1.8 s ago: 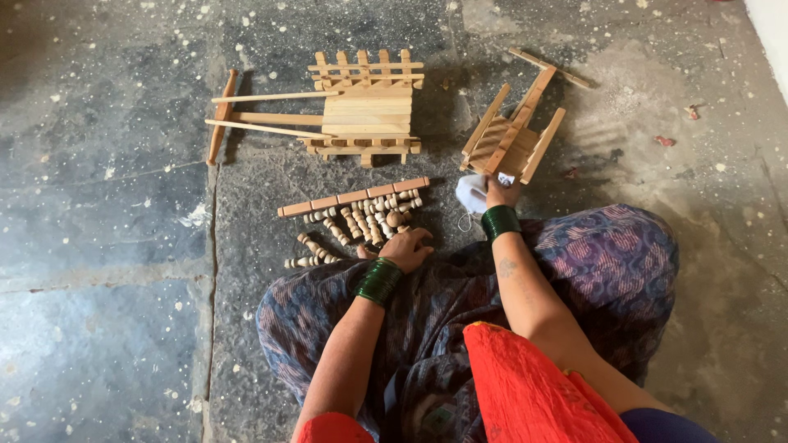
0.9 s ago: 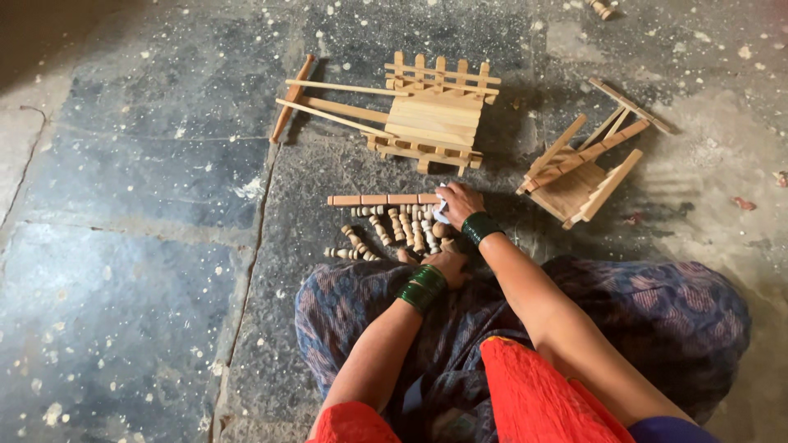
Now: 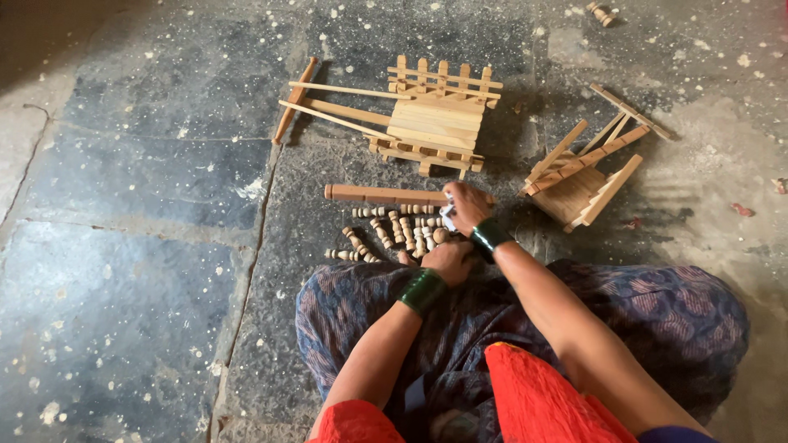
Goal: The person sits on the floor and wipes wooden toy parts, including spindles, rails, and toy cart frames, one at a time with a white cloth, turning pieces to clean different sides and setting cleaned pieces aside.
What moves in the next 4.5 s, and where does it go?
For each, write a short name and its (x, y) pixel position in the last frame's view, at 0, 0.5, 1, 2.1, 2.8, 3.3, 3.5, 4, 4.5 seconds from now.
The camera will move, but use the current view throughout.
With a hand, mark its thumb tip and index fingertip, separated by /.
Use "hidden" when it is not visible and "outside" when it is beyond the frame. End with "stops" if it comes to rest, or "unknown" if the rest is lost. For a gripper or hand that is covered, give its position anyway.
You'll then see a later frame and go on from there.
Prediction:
white cloth: (448, 215) (481, 224) (483, 230) (480, 232) (474, 233) (469, 235) (469, 234) (511, 197) (480, 206)
notched wooden rail with holes: (409, 197) (430, 200) (433, 212) (442, 211) (437, 212) (436, 209) (436, 210) stops
left hand: (471, 260)/(471, 252) (396, 205)/(358, 185) (381, 199)/(364, 187) (396, 203)/(383, 182) (385, 200)/(367, 183) (382, 194)/(402, 185) (383, 194)/(402, 184) (372, 194)/(396, 182) (375, 194)/(400, 183)
right hand: (444, 200)/(437, 181) (476, 209)/(483, 193) (484, 214)/(487, 199) (478, 215)/(486, 201) (469, 215)/(481, 203) (460, 218)/(475, 206) (459, 219)/(473, 210) (517, 182)/(510, 171) (490, 204)/(483, 180)

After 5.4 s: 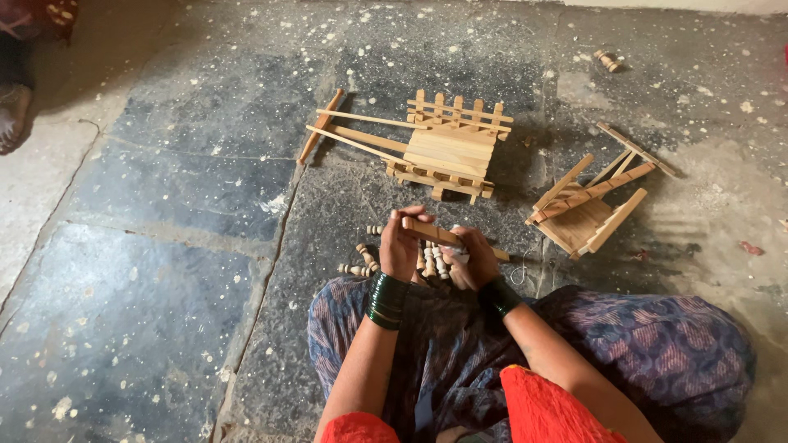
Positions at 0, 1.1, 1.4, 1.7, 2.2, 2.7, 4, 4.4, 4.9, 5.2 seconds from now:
white cloth: (452, 252) (449, 271) (481, 266) (474, 263) (471, 260) (468, 258) hidden hidden hidden hidden
notched wooden rail with holes: (453, 239) (454, 254) (459, 256) (447, 250) (450, 248) (437, 241) (454, 259) (451, 256) (454, 261) (444, 257)
left hand: (392, 212)/(418, 209) (406, 224)/(415, 247) (426, 233)/(430, 255) (425, 224)/(431, 216) (398, 212)/(399, 209) (382, 213)/(393, 208) (408, 226)/(412, 189) (405, 230)/(415, 191) (405, 239)/(418, 202) (402, 239)/(415, 204)
right hand: (445, 249)/(454, 230) (438, 256)/(440, 253) (469, 264)/(475, 251) (462, 260)/(466, 250) (416, 248)/(423, 230) (458, 256)/(468, 247) (400, 252)/(400, 230) (442, 260)/(450, 255) (402, 259)/(410, 245) (440, 263)/(448, 258)

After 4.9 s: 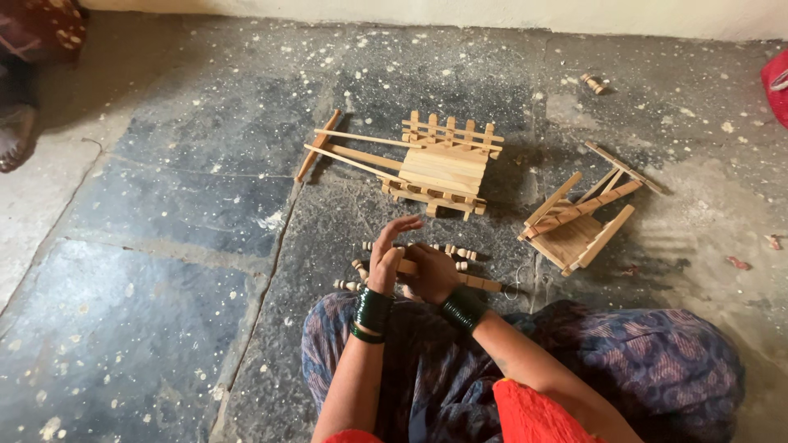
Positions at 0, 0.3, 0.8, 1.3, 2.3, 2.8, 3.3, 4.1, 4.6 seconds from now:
white cloth: hidden hidden hidden (466, 294) (479, 210) (557, 137) (442, 247) (537, 90) (493, 137)
notched wooden rail with holes: (448, 277) (439, 273) (450, 277) (432, 269) (511, 174) (500, 205) (462, 170) (492, 174) (470, 201)
left hand: (400, 254)/(413, 218) (397, 255)/(409, 220) (399, 260)/(410, 222) (398, 240)/(398, 205) (443, 250)/(437, 255) (441, 255)/(451, 300) (424, 246)/(438, 285) (433, 249)/(444, 295) (432, 246)/(445, 290)
right hand: (398, 275)/(406, 260) (436, 279)/(444, 274) (398, 275)/(400, 258) (452, 281)/(460, 276) (485, 174)/(500, 168) (576, 90)/(559, 84) (426, 220)/(419, 210) (547, 41)/(557, 28) (494, 99)/(497, 84)

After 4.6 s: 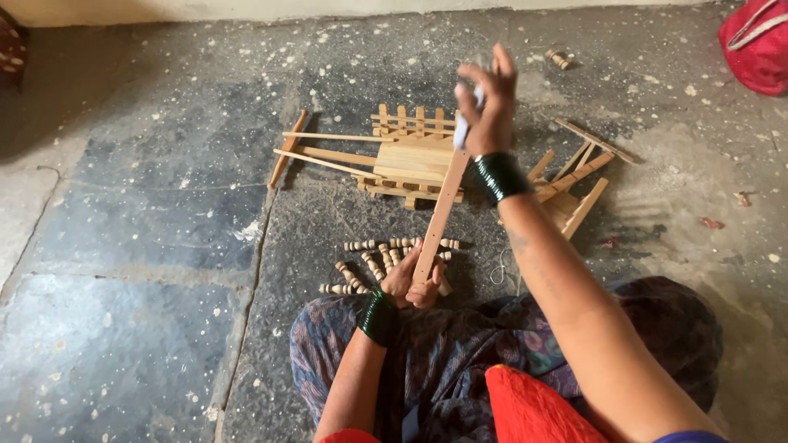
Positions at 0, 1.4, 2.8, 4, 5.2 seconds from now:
white cloth: (464, 123) (396, 225) (527, 226) (427, 249) (447, 254)
notched wooden rail with holes: (448, 191) (413, 152) (572, 178) (574, 191) (574, 191)
left hand: (415, 239)/(433, 282) (421, 246)/(407, 240) (472, 290)/(472, 277) (436, 232)/(444, 229) (449, 248)/(439, 232)
right hand: (462, 85)/(463, 69) (387, 214)/(398, 188) (516, 191)/(523, 170) (438, 259)/(438, 231) (448, 258)/(444, 232)

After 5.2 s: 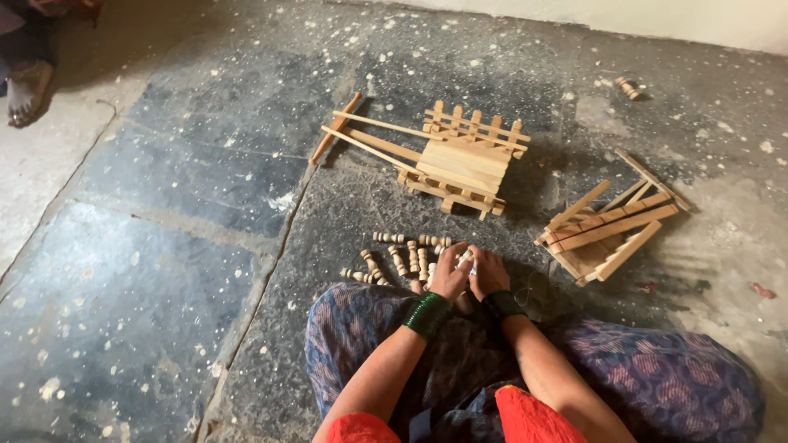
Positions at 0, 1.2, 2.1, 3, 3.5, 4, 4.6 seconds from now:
white cloth: (468, 263) (491, 239) (472, 244) (448, 249) (438, 255) (447, 261) (496, 222)
pale turned wooden spindle: hidden (445, 239) (453, 259) hidden hidden hidden (478, 243)
left hand: (472, 258)/(465, 240) (429, 238)/(432, 228) (443, 239)/(451, 233) (447, 236)/(459, 226) (429, 237)/(439, 221) (430, 239)/(447, 235) (469, 255)/(471, 241)
right hand: (468, 268)/(470, 241) (497, 240)/(506, 213) (478, 240)/(471, 227) (451, 235)/(443, 211) (441, 265)/(438, 239) (457, 291)/(448, 263) (494, 237)/(496, 225)

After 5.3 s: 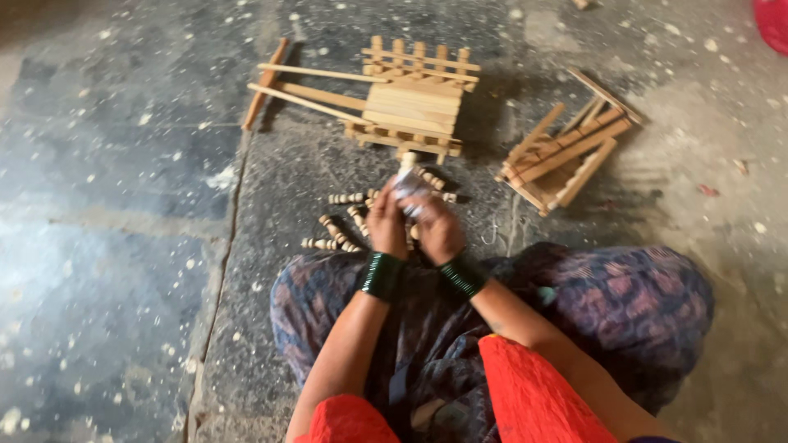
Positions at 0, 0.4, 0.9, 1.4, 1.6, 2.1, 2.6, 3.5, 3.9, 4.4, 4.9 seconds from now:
white cloth: (410, 188) (398, 200) (534, 143) (524, 151) (514, 158) (526, 159) (532, 162) (507, 156) (434, 201) (440, 200) (472, 205)
notched wooden rail with holes: (575, 151) (575, 151) (575, 151) (586, 141) (583, 140) (576, 140) (569, 132) (567, 142) stops
pale turned wooden spindle: (408, 172) (401, 172) (405, 185) (410, 192) (412, 192) (415, 194) (419, 197) (408, 190) (422, 208) (431, 202) (435, 198)
notched wooden rail: (568, 141) (568, 141) (568, 141) (576, 132) (574, 133) (567, 132) (559, 125) (559, 133) stops
left hand: (398, 193)/(399, 175) (390, 196)/(391, 179) (396, 201)/(396, 189) (401, 208)/(401, 195) (402, 209)/(403, 196) (407, 209)/(407, 197) (411, 211)/(410, 198) (403, 204)/(400, 185) (423, 215)/(414, 182) (438, 229)/(422, 175) (442, 224)/(421, 171)
right hand: (419, 213)/(409, 202) (413, 208)/(407, 199) (536, 157)/(540, 127) (500, 158)/(531, 136) (504, 158)/(516, 150) (518, 164)/(529, 156) (526, 164)/(533, 147) (513, 161)/(517, 149) (429, 200)/(425, 187) (440, 193)/(433, 183) (446, 202)/(444, 200)

